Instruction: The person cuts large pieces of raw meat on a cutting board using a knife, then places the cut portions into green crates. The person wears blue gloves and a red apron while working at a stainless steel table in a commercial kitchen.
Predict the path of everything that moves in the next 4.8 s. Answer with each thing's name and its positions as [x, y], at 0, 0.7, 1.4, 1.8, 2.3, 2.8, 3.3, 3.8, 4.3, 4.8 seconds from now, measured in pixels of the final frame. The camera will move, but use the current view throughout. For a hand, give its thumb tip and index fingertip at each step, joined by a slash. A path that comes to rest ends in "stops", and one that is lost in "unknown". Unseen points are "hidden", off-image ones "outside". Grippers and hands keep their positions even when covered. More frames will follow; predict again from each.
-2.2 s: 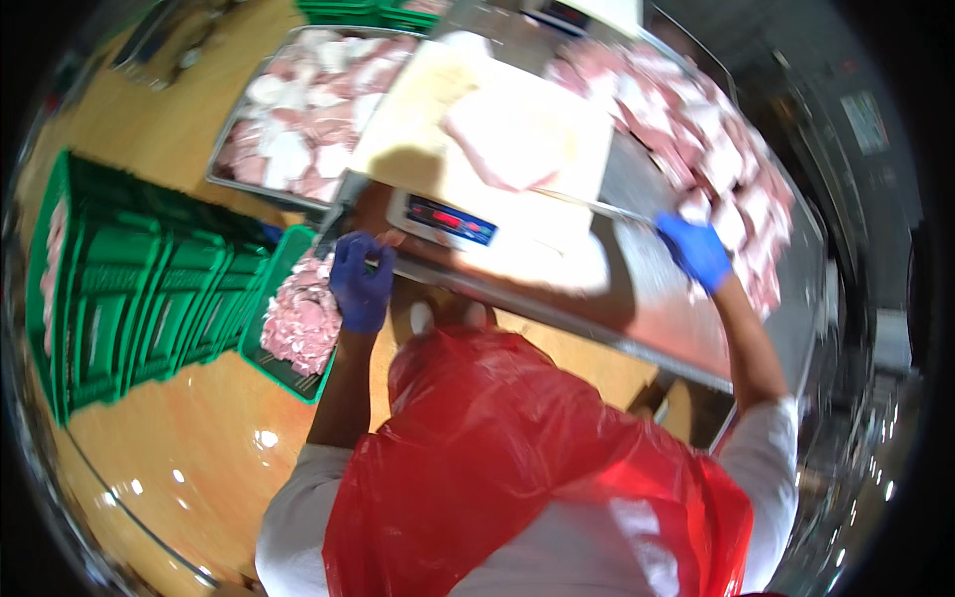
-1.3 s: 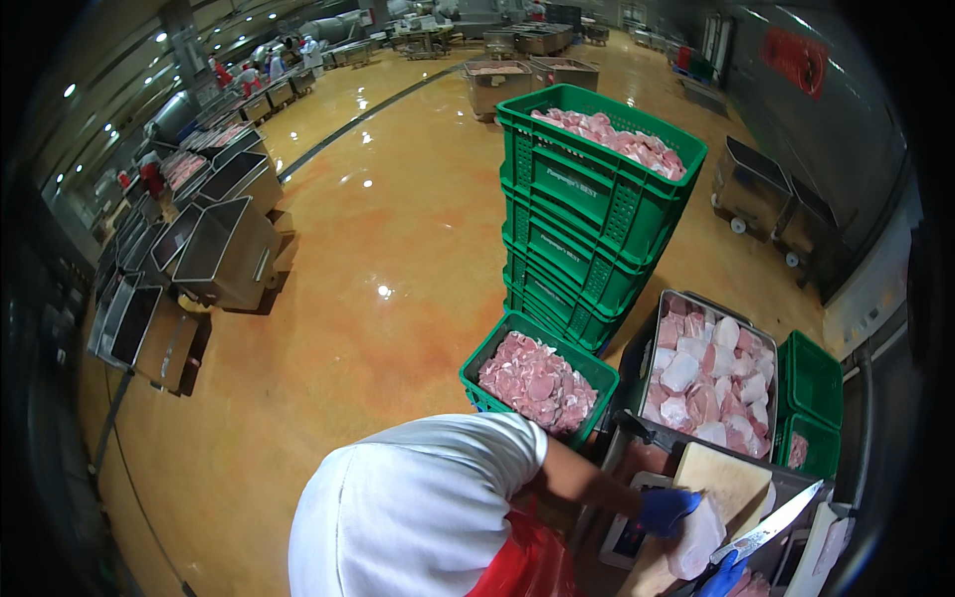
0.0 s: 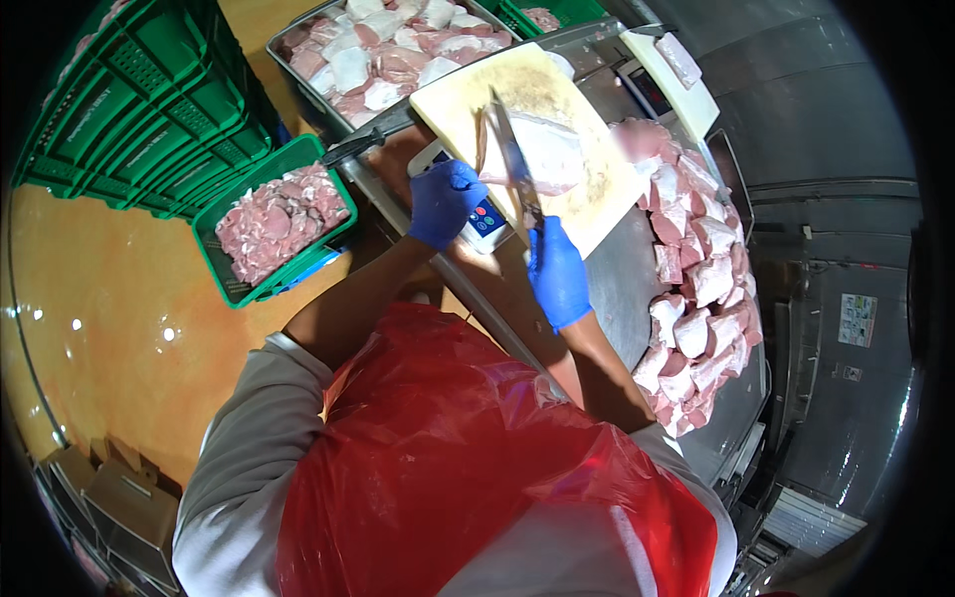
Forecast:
large black-handled knife: [521, 176] [560, 204] [568, 228] [619, 198] [616, 163] [517, 219] [502, 207] [499, 183] [496, 142] [546, 290]
long pink meat slice: hidden hidden hidden hidden hidden hidden hidden [473, 165] [459, 162] [335, 182]
left hand: [479, 185]/[475, 186] [481, 210]/[470, 196] [487, 207]/[478, 213] [346, 169]/[351, 151] [483, 168]/[485, 155] [495, 171]/[497, 167] [488, 173]/[488, 164] [453, 153]/[449, 152] [427, 155]/[428, 151] [292, 162]/[295, 157]
right hand: [533, 232]/[542, 228] [577, 258]/[583, 251] [605, 259]/[599, 242] [595, 236]/[596, 225] [590, 192]/[580, 192] [499, 256]/[507, 255] [491, 245]/[500, 235] [511, 246]/[518, 235] [503, 204]/[514, 197] [539, 341]/[550, 341]

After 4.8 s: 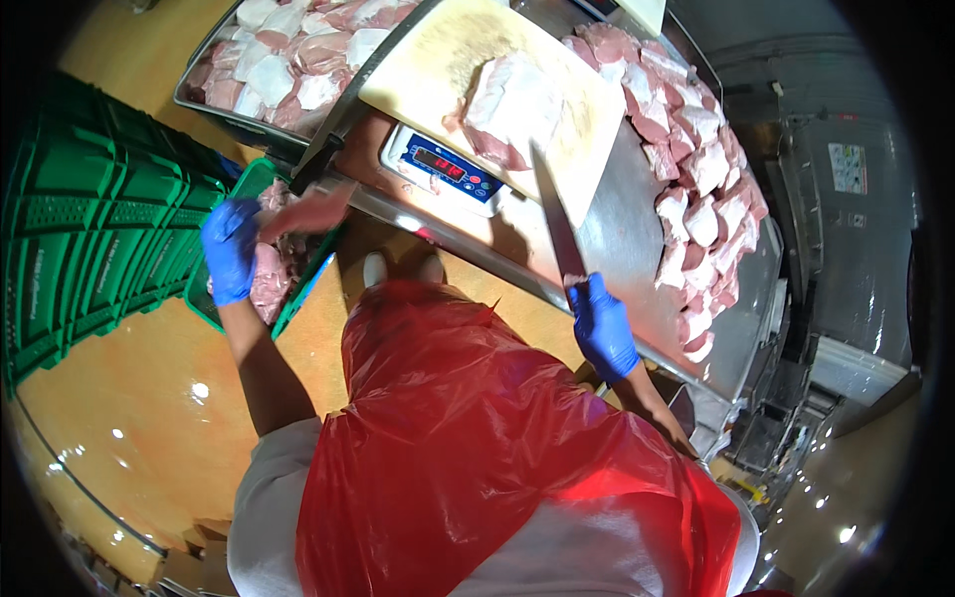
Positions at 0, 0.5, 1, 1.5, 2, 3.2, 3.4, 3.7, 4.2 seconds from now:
large black-handled knife: [561, 236] [609, 178] [628, 154] [497, 111] [547, 217] [587, 173] [588, 129] [619, 178] [614, 107]
left hand: [253, 215]/[253, 209] [295, 135]/[295, 117] [531, 145]/[531, 100] [429, 187]/[434, 165] [401, 166]/[396, 152] [313, 165]/[305, 140] [445, 101]/[449, 86] [351, 125]/[337, 132] [317, 148]/[316, 135]
right hand: [572, 289]/[581, 285] [593, 224]/[589, 226] [608, 201]/[603, 205] [516, 169]/[524, 165] [579, 262]/[579, 254] [576, 231]/[581, 227] [579, 192]/[583, 190] [604, 229]/[604, 226] [597, 141]/[589, 140]

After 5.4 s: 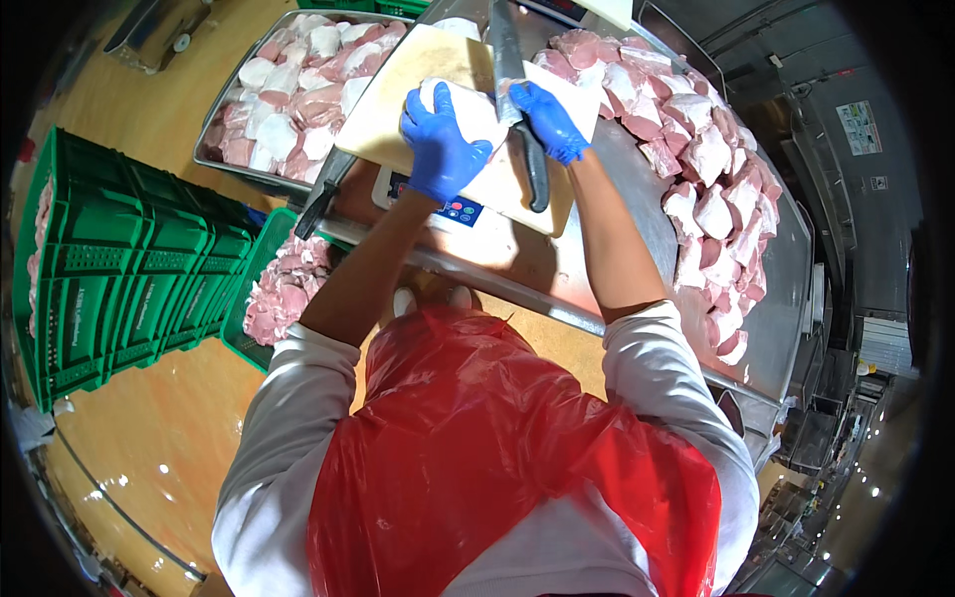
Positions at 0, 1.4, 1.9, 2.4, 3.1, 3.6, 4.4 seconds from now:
large black-handled knife: [509, 75] [558, 182] [504, 147] [444, 126] [509, 155] [456, 140] [504, 120]
fatty meat trimming: hidden hidden [466, 143] [459, 143] [451, 142] [423, 141] hidden
left hand: [478, 140]/[436, 84] [410, 186]/[405, 170] [458, 151]/[455, 147] [443, 144]/[436, 147] [451, 148]/[444, 133] [428, 146]/[422, 140] [442, 139]/[431, 130]
right hand: [510, 89]/[503, 102] [595, 229]/[598, 220] [545, 183]/[551, 176] [479, 160]/[484, 148] [558, 205]/[556, 190] [496, 178]/[498, 165] [526, 178]/[529, 175]

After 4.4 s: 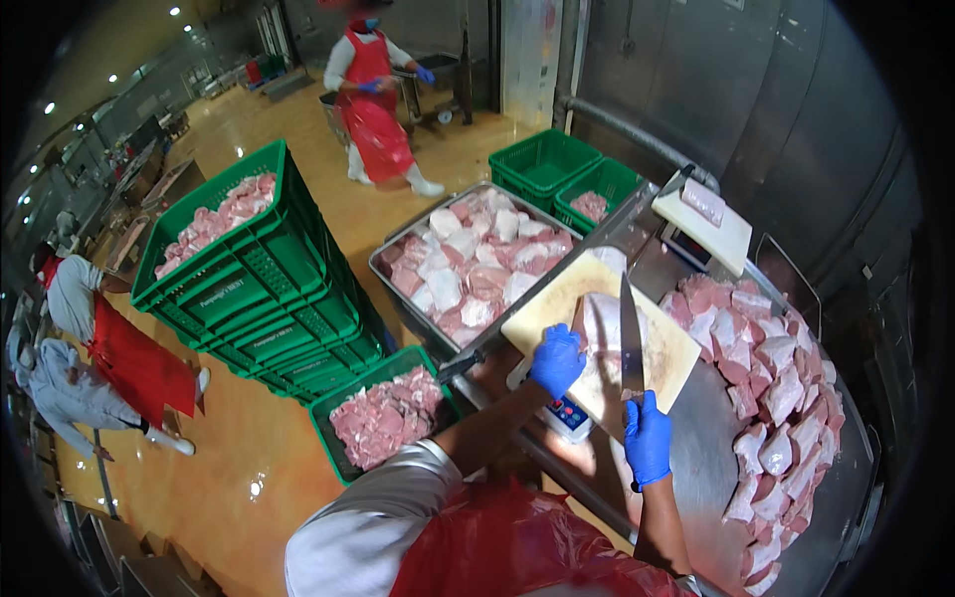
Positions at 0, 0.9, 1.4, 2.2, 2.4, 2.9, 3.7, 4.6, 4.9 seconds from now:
large black-handled knife: [631, 355] [694, 362] [690, 441] [588, 331] [621, 400] [636, 380] [683, 361] [679, 360] [655, 351]
fat-covered pork chunk: [609, 328] [609, 328] [609, 328] [609, 328] [609, 328] [609, 328] [609, 328] [608, 342] [603, 372]
left hand: [581, 354]/[575, 344] [604, 317]/[605, 278] [582, 315]/[582, 299] [509, 327]/[514, 320] [499, 327]/[501, 322] [601, 381]/[595, 364] [401, 372]/[404, 358] [601, 310]/[606, 301] [595, 366]/[599, 336]
right hand: [631, 404]/[635, 403] [674, 401]/[673, 398] [668, 481]/[668, 482] [606, 384]/[609, 365] [639, 443]/[641, 426] [651, 426]/[652, 417] [673, 408]/[678, 405] [665, 383]/[662, 376] [641, 380]/[643, 364]

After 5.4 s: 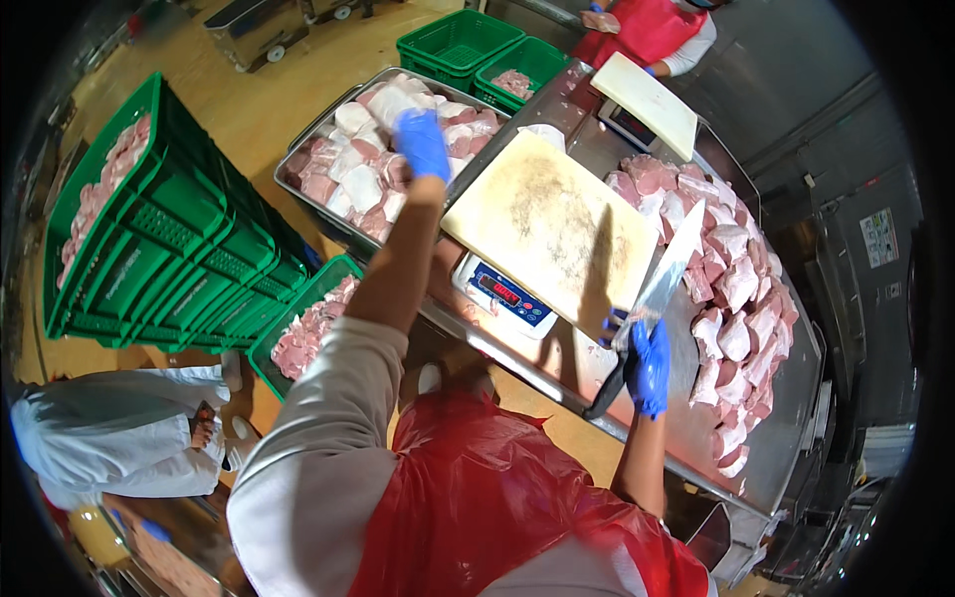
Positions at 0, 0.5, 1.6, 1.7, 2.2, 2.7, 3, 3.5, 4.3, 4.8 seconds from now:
large black-handled knife: [661, 284] [668, 425] [691, 467] [695, 461] [682, 387] [676, 379] [683, 374] [688, 359] [643, 292] [622, 324]
tapered pork chunk: hidden [753, 353] [703, 335] [699, 343] [577, 236] [577, 236] [577, 236] [594, 251] [579, 270] [568, 255]
left hand: [474, 133]/[474, 116] [705, 314]/[711, 299] [702, 346]/[706, 344] [701, 349]/[705, 347] [618, 314]/[617, 280] [473, 173]/[477, 154] [547, 151]/[555, 136] [558, 244]/[605, 220] [563, 276]/[561, 248] [549, 278]/[535, 239]
right hand: [639, 323]/[631, 311] [642, 443]/[638, 438] [672, 476]/[669, 474] [676, 471]/[673, 469] [658, 410]/[655, 409] [653, 400]/[649, 397] [655, 401]/[651, 398] [657, 386]/[654, 385] [620, 332]/[617, 330] [604, 363]/[605, 363]

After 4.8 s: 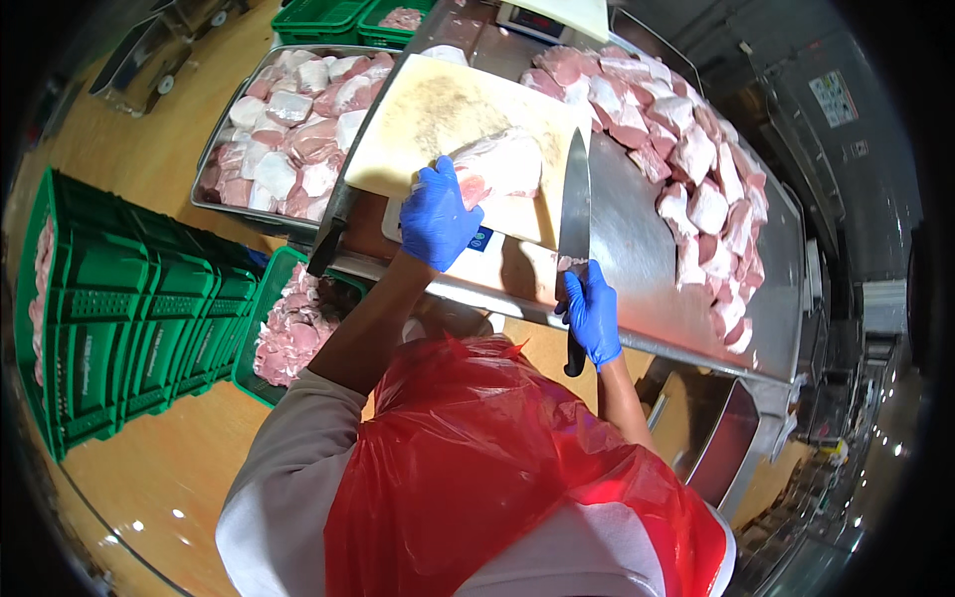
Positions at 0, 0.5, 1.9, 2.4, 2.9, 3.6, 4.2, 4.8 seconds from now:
large black-handled knife: [575, 224] [641, 257] [694, 310] [645, 214] [528, 126] [539, 231] [451, 181] [560, 128]
tapered pork chunk: [494, 167] [467, 70] [462, 56] stops
thick pink and white pork chunk: hidden hidden [570, 99] [483, 155] stops
left hand: [478, 198]/[449, 162] [475, 68]/[459, 44] [582, 96]/[583, 74] [440, 160]/[438, 117] [404, 190]/[396, 179] [436, 202]/[430, 209] [439, 199]/[430, 203] [410, 150]/[419, 129]
right hand: [568, 271]/[569, 271] [621, 297]/[619, 293] [677, 334]/[674, 335] [633, 256]/[630, 257] [532, 179]/[534, 175] [594, 261]/[593, 249] [499, 219]/[496, 201] [547, 171]/[541, 172]

